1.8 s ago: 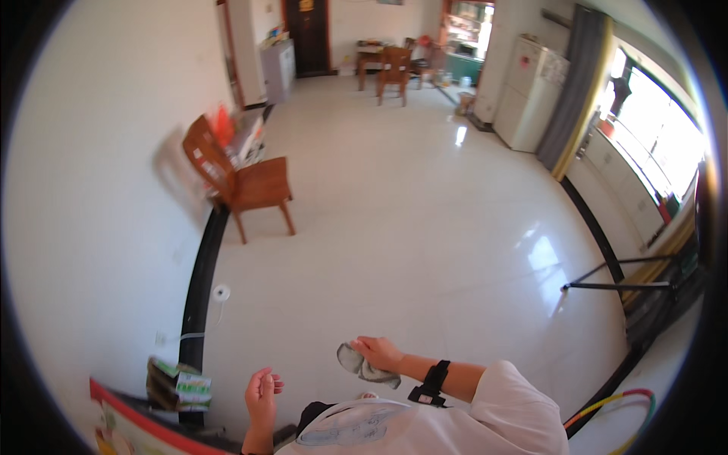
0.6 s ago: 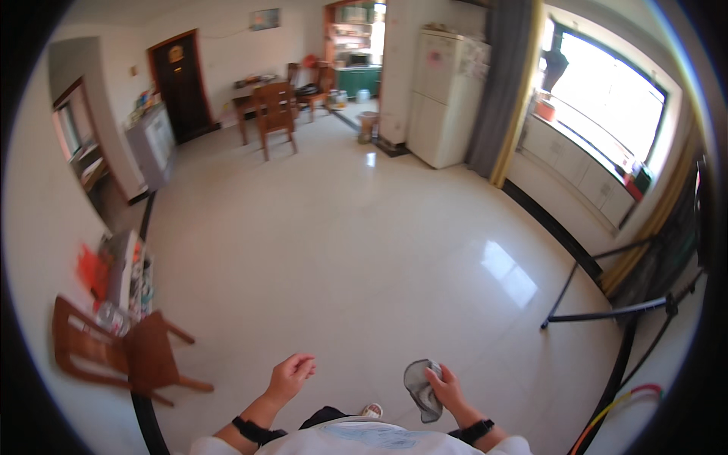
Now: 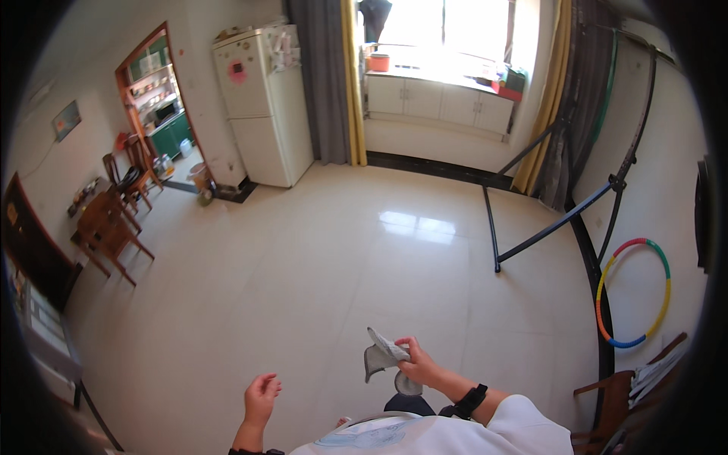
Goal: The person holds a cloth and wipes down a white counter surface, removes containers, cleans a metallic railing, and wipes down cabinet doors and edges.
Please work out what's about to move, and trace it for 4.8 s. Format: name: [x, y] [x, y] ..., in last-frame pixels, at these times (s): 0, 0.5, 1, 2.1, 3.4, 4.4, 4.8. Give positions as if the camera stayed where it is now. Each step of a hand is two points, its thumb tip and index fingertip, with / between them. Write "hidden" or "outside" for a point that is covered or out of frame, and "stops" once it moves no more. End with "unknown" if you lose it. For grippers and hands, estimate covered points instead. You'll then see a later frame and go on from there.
gray cleaning cloth: [387, 359] [408, 241] [414, 163] [478, 115] [484, 97] [476, 95] [492, 109]
left hand: [283, 379]/[283, 373] [395, 252]/[396, 253] [401, 153]/[402, 157] [437, 101]/[437, 103] [461, 85]/[462, 85] [466, 83]/[467, 82] [472, 86]/[473, 86]
right hand: [397, 362]/[396, 350] [413, 238]/[406, 238] [429, 162]/[426, 166] [486, 111]/[482, 111] [478, 93]/[485, 93] [469, 92]/[473, 93] [493, 109]/[497, 108]

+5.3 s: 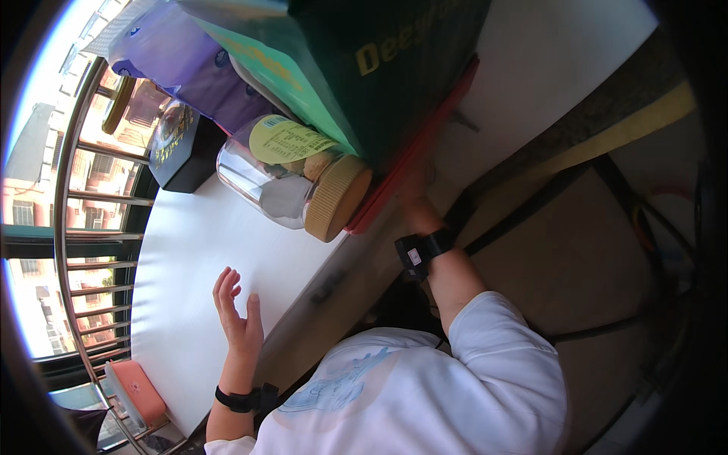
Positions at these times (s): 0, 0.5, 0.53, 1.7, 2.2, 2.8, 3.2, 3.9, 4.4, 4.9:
gray cleaning cloth: [370, 246] [349, 254] [346, 255] [258, 216] [256, 216] [256, 215] [253, 210] [249, 222] [252, 219] [252, 216]
empty clear jar with gold lid: [139, 107] [139, 107] [139, 107] [142, 103] [155, 94] [82, 144] hidden outside outside outside
left hand: [254, 293]/[238, 269] [237, 318]/[211, 295] [234, 320]/[208, 297] [156, 103]/[120, 87] [159, 84]/[137, 70] [76, 171]/[55, 80] unknown
right hand: [397, 147]/[414, 126] [331, 287]/[325, 257] [322, 285]/[313, 254] [236, 223]/[238, 194] [235, 221]/[237, 193] [232, 219]/[239, 190] [230, 219]/[237, 194] stops

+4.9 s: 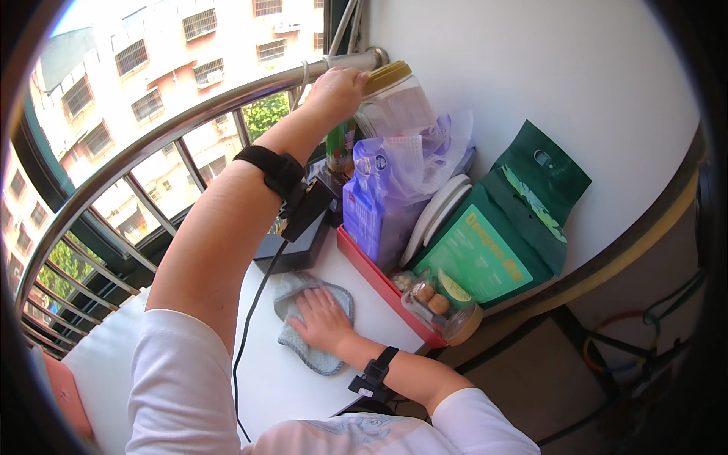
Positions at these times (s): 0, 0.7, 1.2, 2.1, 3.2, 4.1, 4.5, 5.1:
gray cleaning cloth: [315, 321] [313, 325] [323, 317] [329, 311] [229, 301] [321, 254] [378, 352] [307, 368]
empty clear jar with gold lid: [394, 105] [377, 106] stops
black hexagonal box with gold lettering: [291, 241] [291, 241] [283, 223] [209, 300] [171, 339] [204, 293] [260, 258] [276, 242]
left hand: [363, 77]/[357, 75] [296, 133]/[275, 116] [290, 223]/[269, 185] [248, 294]/[225, 249] [146, 347]/[145, 342] [183, 301]/[179, 295] [242, 270]/[232, 261] [191, 325]/[188, 309]
right hand: [292, 320]/[301, 297] [295, 320]/[304, 296] [300, 319]/[308, 297] [305, 298]/[325, 275] [215, 300]/[209, 275] [300, 256]/[314, 233] [355, 357]/[367, 327] [280, 386]/[274, 347]

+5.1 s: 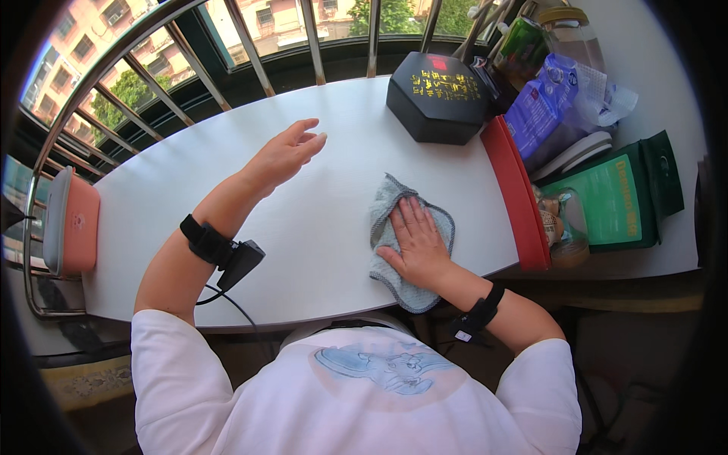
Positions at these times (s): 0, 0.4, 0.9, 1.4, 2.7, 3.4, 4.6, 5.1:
gray cleaning cloth: [411, 242] [358, 138] [269, 224] [316, 271] [308, 230] [210, 274] [193, 295] [141, 277]
left hand: [319, 146]/[311, 133] [249, 242]/[246, 216] [232, 232]/[224, 221] [300, 282]/[287, 240] [296, 220]/[287, 192] [211, 276]/[190, 233] [201, 322]/[180, 277] [143, 298]/[129, 264]
right hand: [372, 252]/[385, 208] [329, 122]/[352, 100] [251, 229]/[256, 193] [288, 277]/[281, 238] [303, 216]/[313, 178] [195, 263]/[200, 222] unknown

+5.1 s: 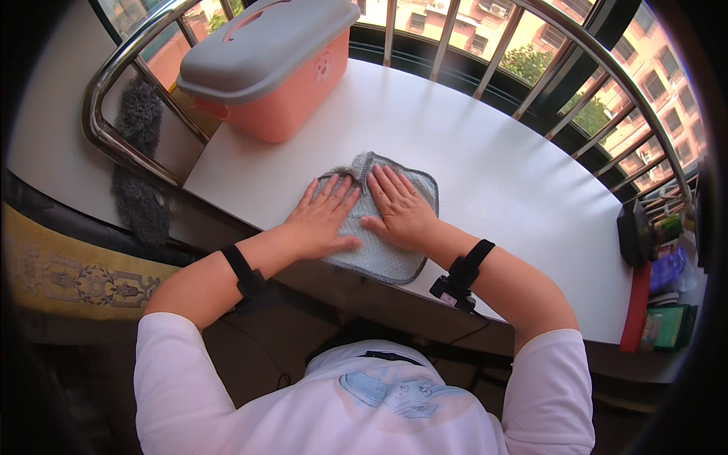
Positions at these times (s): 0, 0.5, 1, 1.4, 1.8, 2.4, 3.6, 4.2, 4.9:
gray cleaning cloth: [373, 217] [381, 165] [399, 123] [451, 143] [480, 203] [510, 159] [540, 245] [569, 195] [588, 218]
right hand: [362, 219]/[373, 176] [369, 167]/[373, 137] [399, 120]/[398, 100] [456, 136]/[461, 115] [466, 234]/[480, 194] [501, 159]/[511, 140] [531, 246]/[540, 215] [566, 194]/[571, 176] [585, 219]/[590, 202]

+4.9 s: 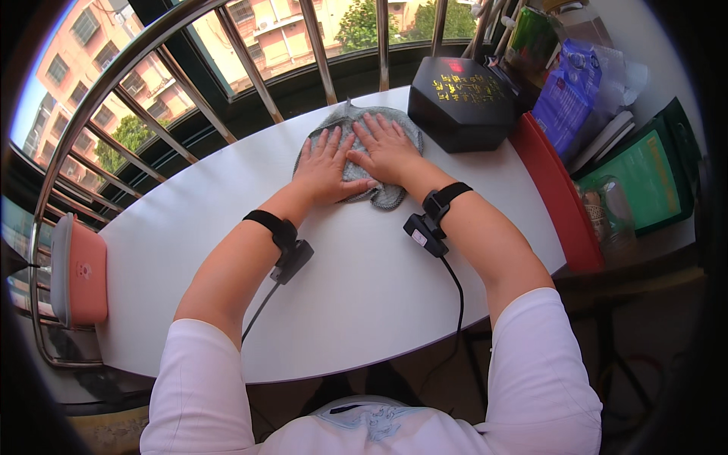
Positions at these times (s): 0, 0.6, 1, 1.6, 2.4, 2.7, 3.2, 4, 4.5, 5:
gray cleaning cloth: [361, 152] [454, 262] [371, 269] [162, 315] [122, 336] [111, 337] [139, 333] [137, 235] [144, 319] [146, 228]
left hand: [372, 192]/[352, 139] [460, 310]/[462, 242] [357, 313]/[350, 244] [168, 342]/[146, 308] [132, 392]/[121, 379] [120, 389]/[110, 375] [70, 350]/[59, 333] [77, 324]/[60, 306] [65, 319]/[73, 311] [66, 317]/[74, 312]
right hand: [350, 161]/[358, 129] [453, 270]/[473, 230] [350, 272]/[371, 226] [161, 319]/[154, 283] [120, 339]/[112, 319] [114, 349]/[104, 333] [141, 334]/[130, 315] [128, 246]/[128, 226] [144, 316]/[135, 295] [135, 238]/[140, 212]

